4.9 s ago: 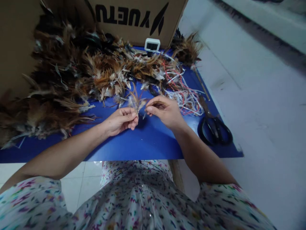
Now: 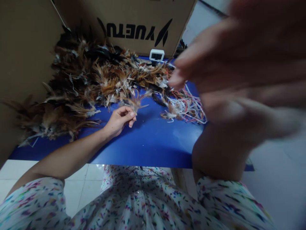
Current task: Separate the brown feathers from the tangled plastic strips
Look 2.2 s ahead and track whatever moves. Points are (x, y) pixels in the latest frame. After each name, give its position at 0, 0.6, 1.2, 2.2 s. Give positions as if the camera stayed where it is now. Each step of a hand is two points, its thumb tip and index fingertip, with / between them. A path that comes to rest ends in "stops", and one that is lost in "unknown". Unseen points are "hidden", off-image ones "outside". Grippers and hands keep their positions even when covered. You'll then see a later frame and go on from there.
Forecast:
small bunch of brown feathers: (135, 105) (127, 98) (130, 100) (136, 106)
single brown feather: hidden (134, 105) (141, 96) (147, 107)
left hand: (137, 114)/(132, 115) (131, 107)/(125, 108) (135, 111)/(129, 112) (138, 116)/(134, 118)
right hand: (189, 66)/outside (132, 110)/(132, 107) (140, 99)/(139, 98) (144, 110)/(140, 112)

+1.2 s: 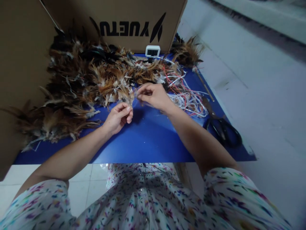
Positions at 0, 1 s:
small bunch of brown feathers: (129, 98) (135, 104)
single brown feather: (139, 94) (146, 104)
left hand: (134, 109)/(128, 110) (137, 114)/(133, 116)
right hand: (139, 97)/(137, 96) (143, 107)/(139, 110)

